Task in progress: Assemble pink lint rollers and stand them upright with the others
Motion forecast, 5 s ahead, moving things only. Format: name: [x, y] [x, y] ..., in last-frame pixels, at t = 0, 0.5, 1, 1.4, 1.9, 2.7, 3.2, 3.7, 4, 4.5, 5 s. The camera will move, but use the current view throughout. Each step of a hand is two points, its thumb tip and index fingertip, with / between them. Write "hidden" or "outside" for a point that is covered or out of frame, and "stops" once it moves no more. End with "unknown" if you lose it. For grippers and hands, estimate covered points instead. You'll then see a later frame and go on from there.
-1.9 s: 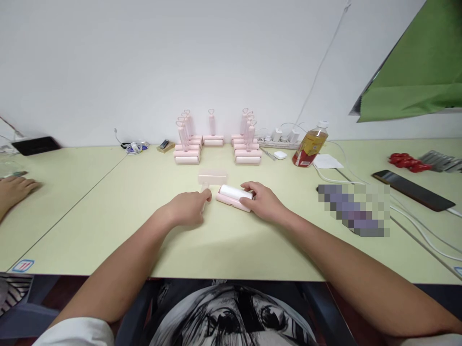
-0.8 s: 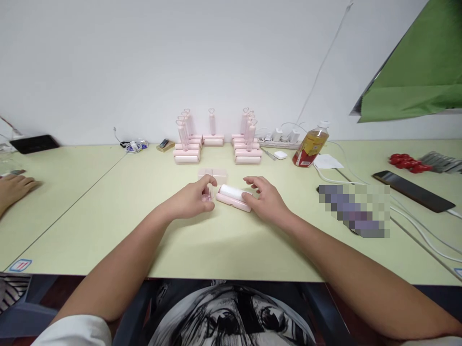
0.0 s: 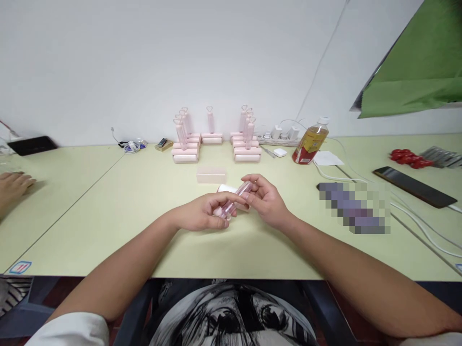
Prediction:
clear pink handle tube: [237, 198] [250, 197] [235, 199] [233, 196] [231, 200] [233, 206] stops
pink heart-loop handle cap: hidden hidden hidden [220, 193] [220, 194] [219, 203] [220, 203] [220, 202] [222, 204] [221, 202] [217, 212]
left hand: [231, 228]/[245, 207] [229, 200]/[224, 180] [229, 194]/[215, 196] [228, 194]/[221, 184] [220, 189]/[219, 187] [226, 201]/[225, 198] [228, 205]/[213, 212] [230, 204]/[216, 213] [231, 207]/[216, 214] [230, 205]/[216, 212] [227, 223]/[219, 224]
right hand: [241, 194]/[242, 182] [247, 185]/[245, 183] [235, 203]/[228, 196] [234, 200]/[228, 195] [233, 204]/[225, 198] [230, 214]/[224, 210] [230, 213]/[225, 212] [230, 212]/[225, 210] [230, 213]/[226, 213] [228, 211]/[227, 215] [238, 197]/[238, 196]

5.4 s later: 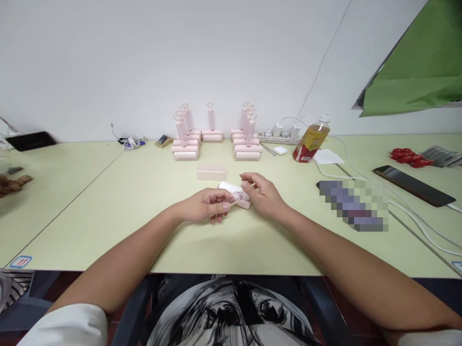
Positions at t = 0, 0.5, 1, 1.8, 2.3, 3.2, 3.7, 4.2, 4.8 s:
pink lint roller head with white roll: [234, 193] [243, 180] [242, 181] [243, 182] [241, 184] [245, 171] [229, 190] stops
clear pink handle tube: [234, 197] [228, 190] [229, 188] [229, 191] [226, 193] [252, 201] [248, 214] [248, 214] [245, 221]
pink heart-loop handle cap: hidden hidden hidden hidden hidden [257, 221] [265, 233] [264, 233] [257, 246]
translucent roller cover: [212, 172] [212, 172] [212, 172] [212, 172] [212, 172] [210, 173] [210, 171] [219, 174] [228, 183]
left hand: [234, 207]/[229, 210] [230, 201]/[224, 197] [227, 195]/[224, 197] [227, 197]/[224, 201] [227, 198]/[222, 204] [205, 177]/[204, 162] [207, 171]/[207, 170] [214, 176]/[214, 176] [221, 191]/[225, 186]
right hand: [240, 185]/[238, 178] [245, 180]/[241, 177] [245, 179]/[242, 178] [243, 183]/[241, 175] [238, 188]/[236, 178] [244, 178]/[242, 186] [231, 198]/[233, 207] [231, 195]/[233, 204] [231, 200]/[235, 210]

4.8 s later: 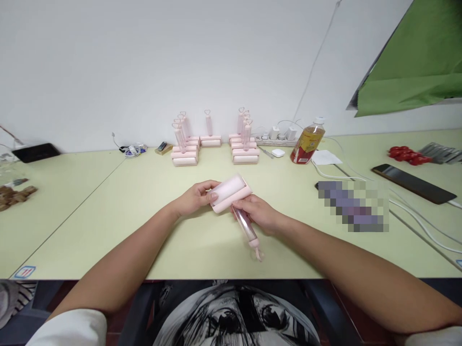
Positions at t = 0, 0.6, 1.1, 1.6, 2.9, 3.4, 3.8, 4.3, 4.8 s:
pink lint roller head with white roll: [230, 194] [235, 184] [214, 161] [209, 145] stops
clear pink handle tube: [245, 224] [249, 212] [212, 136] [208, 127] stops
pink heart-loop handle cap: [256, 249] [259, 226] [212, 118] [208, 114] stops
translucent roller cover: [227, 187] [232, 181] [214, 165] [210, 148] stops
pink lint roller frame: [245, 152] [245, 152] [245, 152] [245, 152] [240, 183] [212, 178] [218, 183] [226, 200] [229, 197]
translucent roller cover: [245, 159] [245, 159] [245, 159] [245, 159] [240, 187] [216, 184] [215, 194] [217, 194] [204, 179]
clear pink handle tube: [247, 136] [247, 136] [247, 136] [247, 136] [242, 164] [208, 162] [232, 165] [247, 217] [249, 215]
pink heart-loop handle cap: [248, 123] [248, 123] [248, 123] [248, 123] [244, 146] [203, 145] [247, 146] [265, 231] [268, 232]
pink lint roller: [244, 145] [244, 145] [244, 145] [244, 145] [246, 172] [245, 181] [251, 176] [255, 175] [255, 175]
left hand: [220, 195]/[225, 190] [250, 220]/[251, 208] [213, 145]/[212, 142] [208, 132]/[207, 127] [244, 176]/[243, 174] [208, 193]/[212, 180] [209, 187]/[207, 165] [225, 189]/[221, 175] [204, 185]/[203, 170]
right hand: [231, 204]/[235, 214] [235, 188]/[235, 200] [227, 198]/[224, 208] [225, 208]/[223, 215] [247, 184]/[243, 175] [254, 182]/[251, 174] [256, 176]/[256, 168] [231, 208]/[228, 197] [232, 203]/[230, 196]

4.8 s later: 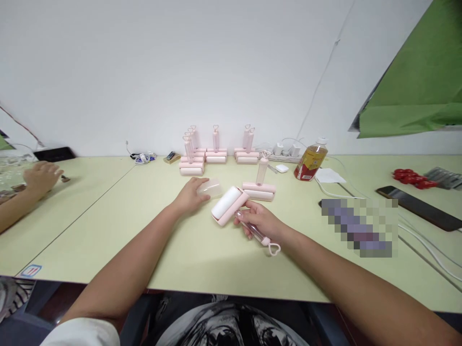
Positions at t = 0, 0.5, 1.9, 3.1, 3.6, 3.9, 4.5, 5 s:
pink lint roller frame: [233, 209] [240, 202] [229, 222] [228, 227] stops
white adhesive roll: [226, 202] [230, 196] [233, 207] [229, 198] [228, 198] [226, 194] [237, 199] [241, 195]
round pink end plug: hidden hidden hidden hidden [245, 204] [229, 210] stops
round pink end plug: hidden hidden hidden hidden hidden hidden [220, 194] [215, 207]
clear pink handle tube: [253, 229] [250, 229] [229, 249] stops
pink heart-loop handle cap: [271, 247] [264, 249] [228, 281] stops
left hand: [209, 195]/[208, 180] [233, 203]/[233, 191] [233, 209]/[235, 212] [227, 201]/[212, 188] [226, 197]/[209, 188] [224, 192]/[207, 186] [225, 189]/[218, 195] [222, 207]/[217, 207]
right hand: [236, 215]/[234, 208] [235, 214]/[235, 208] [237, 208]/[250, 209] [244, 203]/[240, 198] [246, 206]/[238, 196] [244, 211]/[238, 195] [246, 202]/[240, 195] [250, 198]/[247, 196]

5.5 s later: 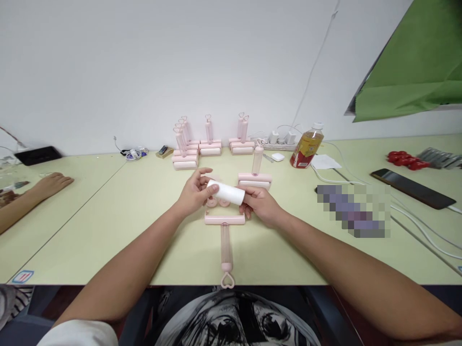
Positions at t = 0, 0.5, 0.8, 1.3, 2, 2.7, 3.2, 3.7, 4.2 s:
pink lint roller frame: [224, 219] [224, 219] [224, 219] [224, 219] [229, 201] [218, 207] [218, 207] [224, 201] [221, 204]
white adhesive roll: [227, 193] [176, 175] [188, 174] [195, 173] stops
clear pink handle tube: [225, 243] [225, 243] [225, 243] [225, 243] [229, 226] [234, 216] [232, 214] [232, 206] [232, 206]
pink heart-loop handle cap: [227, 276] [227, 276] [227, 276] [227, 276] [238, 252] [259, 231] hidden hidden hidden
left hand: [219, 185]/[212, 172] [178, 165]/[165, 160] [195, 177]/[187, 170] [194, 171]/[190, 170] [225, 204]/[219, 208] [223, 204]/[228, 206] [219, 207]/[223, 209] [228, 202]/[226, 207] [226, 205]/[220, 211]
right hand: [237, 196]/[230, 191] [237, 197]/[234, 191] [237, 197]/[233, 191] [236, 198]/[233, 193] [240, 189]/[238, 184] [238, 228]/[227, 220] [237, 226]/[231, 220] [236, 218]/[239, 215] [236, 218]/[238, 219]

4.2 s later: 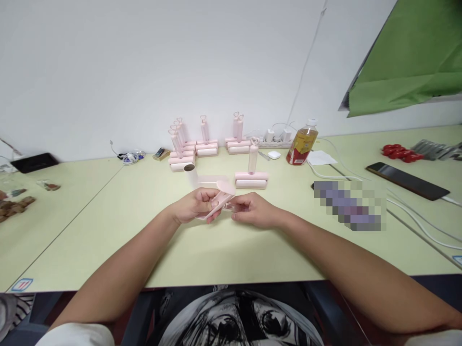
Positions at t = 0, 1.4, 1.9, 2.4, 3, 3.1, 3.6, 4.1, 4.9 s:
pink lint roller frame: [218, 204] [223, 190] stops
clear pink handle tube: [229, 206] [230, 199] [232, 192] [233, 191] [232, 191] [232, 195] [226, 191] [231, 206] hidden
left hand: [222, 205]/[217, 211] [217, 189]/[219, 188] [221, 199]/[224, 187] [223, 198]/[224, 188] [223, 194]/[224, 175] [229, 202]/[233, 185] [218, 191]/[218, 186] [236, 213]/[229, 209] unknown
right hand: [234, 217]/[236, 218] [235, 208]/[242, 208] [234, 200]/[232, 199] [233, 201]/[230, 200] [232, 201]/[232, 202] [231, 204]/[231, 204] [235, 191]/[240, 201] [231, 200]/[242, 215] [240, 190]/[240, 204]

